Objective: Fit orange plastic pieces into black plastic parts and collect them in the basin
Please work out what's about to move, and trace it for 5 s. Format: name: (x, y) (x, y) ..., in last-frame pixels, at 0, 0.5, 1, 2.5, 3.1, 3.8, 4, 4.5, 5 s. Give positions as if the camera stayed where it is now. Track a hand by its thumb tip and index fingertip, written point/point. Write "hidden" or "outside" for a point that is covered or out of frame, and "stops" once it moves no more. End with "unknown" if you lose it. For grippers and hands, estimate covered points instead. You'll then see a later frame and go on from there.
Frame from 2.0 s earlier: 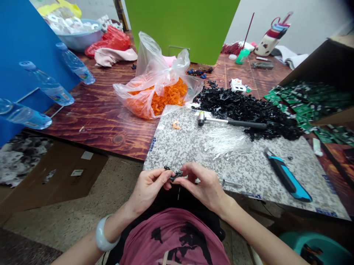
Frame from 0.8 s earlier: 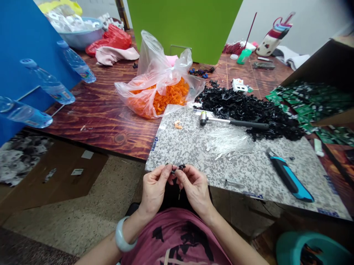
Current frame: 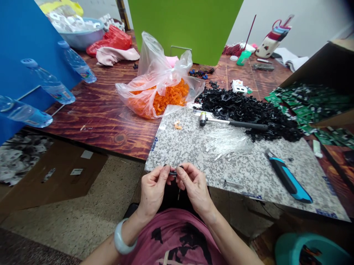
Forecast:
small black plastic part: (173, 172) (173, 168) (172, 163) (172, 166) (176, 167) (176, 166) (176, 166) (168, 158) (163, 156)
left hand: (170, 168)/(176, 173) (160, 161)/(176, 172) (170, 166)/(177, 168) (170, 165)/(180, 172) (175, 169)/(183, 173) (176, 170)/(179, 179) (176, 172)/(175, 183) (167, 162)/(170, 168) (160, 157)/(164, 165)
right hand: (177, 168)/(176, 173) (180, 167)/(176, 166) (177, 167)/(177, 165) (177, 156)/(175, 158) (181, 156)/(178, 161) (181, 165)/(178, 168) (180, 168)/(179, 170) (171, 143)/(173, 145) (181, 129)/(182, 128)

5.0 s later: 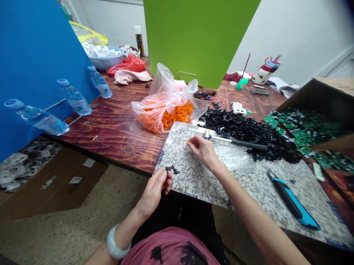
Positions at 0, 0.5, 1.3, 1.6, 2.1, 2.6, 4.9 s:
small black plastic part: (172, 170) (181, 171) (185, 173) (184, 176) (187, 184) (192, 189) hidden
small orange plastic piece: (189, 142) (185, 176) (187, 175) (187, 176) (189, 187) (193, 193) hidden
left hand: (169, 171)/(173, 179) (178, 173)/(182, 182) (185, 180)/(188, 189) (185, 182)/(188, 191) (185, 190)/(187, 201) (189, 195)/(190, 204) (190, 196)/(194, 192)
right hand: (188, 144)/(189, 144) (193, 178)/(189, 175) (194, 178)/(190, 175) (195, 178)/(190, 176) (193, 189)/(190, 184) (197, 195)/(195, 194) (273, 162)/(269, 160)

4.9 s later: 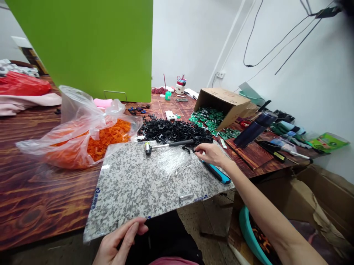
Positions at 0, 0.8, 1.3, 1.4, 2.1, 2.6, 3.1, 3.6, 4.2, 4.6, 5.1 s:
small black plastic part: hidden (140, 202) (141, 204) (142, 204) (143, 201) (142, 205) (141, 206) (143, 205) (143, 206) (142, 208) (145, 214)
thin pin: hidden hidden hidden hidden (144, 210) hidden hidden hidden (143, 223) hidden hidden
left hand: (138, 230)/(144, 220) (135, 203)/(142, 202) (136, 206)/(143, 205) (137, 205)/(144, 204) (140, 206)/(152, 203) (141, 211)/(153, 215) (142, 209)/(154, 213) (143, 210)/(155, 212) (142, 211)/(150, 223) (140, 212)/(148, 218) (142, 219)/(144, 239)
right hand: (197, 154)/(195, 152) (188, 163)/(188, 165) (188, 169)/(188, 170) (189, 169)/(190, 171) (153, 215)/(144, 214) (150, 218)/(142, 220) (148, 221)/(139, 224) (149, 221)/(141, 225) (146, 228)/(142, 222) (148, 220)/(146, 219) (151, 220)/(149, 215)

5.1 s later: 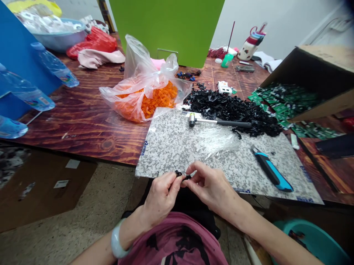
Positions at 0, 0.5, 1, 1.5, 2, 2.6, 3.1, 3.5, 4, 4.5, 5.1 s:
small black plastic part: (183, 175) (179, 178) (179, 175) (177, 174) (177, 171) (179, 172) (180, 174) (180, 170) stops
left hand: (180, 178)/(179, 193) (179, 177)/(184, 186) (177, 173)/(182, 180) (177, 173)/(183, 178) (180, 176)/(183, 173) (181, 178)/(185, 177) (181, 176)/(186, 177) (180, 172)/(186, 173) (179, 171)/(186, 175) (180, 169)/(187, 170) (177, 171)/(181, 183)
right hand: (187, 182)/(187, 178) (187, 183)/(192, 182) (186, 180)/(190, 176) (187, 177)/(183, 176) (186, 175)/(183, 176) (190, 173)/(185, 173) (192, 173)/(186, 173) (187, 175)/(186, 165) (186, 174)/(185, 174) (185, 178)/(182, 183) (181, 180)/(180, 179)

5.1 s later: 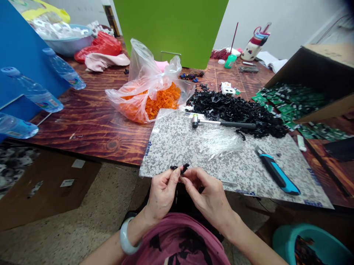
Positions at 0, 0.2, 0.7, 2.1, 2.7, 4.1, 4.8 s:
small black plastic part: (181, 169) (181, 169) (181, 180) (176, 164) (179, 183) (169, 156) (171, 156)
left hand: (180, 171)/(184, 184) (180, 173)/(183, 186) (182, 184)/(182, 198) (177, 171)/(182, 170) (176, 190)/(182, 202) (167, 158)/(172, 164) (165, 155)/(173, 162)
right hand: (185, 180)/(184, 180) (185, 179)/(185, 177) (189, 186)/(187, 187) (179, 175)/(181, 179) (185, 185)/(184, 187) (169, 104)/(173, 105) (182, 142)/(179, 142)

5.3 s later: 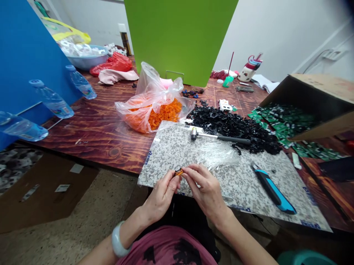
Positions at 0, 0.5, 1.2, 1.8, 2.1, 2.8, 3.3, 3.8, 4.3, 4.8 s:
small black plastic part: (178, 172) (180, 173) (180, 181) (181, 189) (178, 190) (177, 190) (180, 190) (169, 194) (166, 191) (165, 191)
small orange plastic piece: (179, 173) (181, 175) (181, 182) (181, 193) (178, 192) (177, 193) (181, 192) (168, 192) (167, 190) (166, 191)
small hammer with black grip: (219, 137) (219, 137) (219, 137) (219, 137) (219, 137) (219, 137) (219, 137) (219, 137) (225, 135) (209, 211)
left hand: (178, 178)/(180, 188) (178, 178)/(184, 188) (177, 186)/(180, 197) (177, 197)/(179, 205) (175, 197)/(179, 201) (175, 197)/(176, 205) (177, 197)/(181, 198) (164, 196)/(167, 202) (164, 193)/(166, 201) (163, 194)/(164, 203)
right hand: (187, 175)/(180, 170) (190, 177)/(182, 174) (184, 185)/(181, 177) (184, 195)/(184, 194) (181, 195)/(181, 192) (183, 196)/(181, 195) (185, 195)/(183, 191) (221, 142)/(218, 139) (210, 132)/(210, 130) (190, 201)/(185, 197)

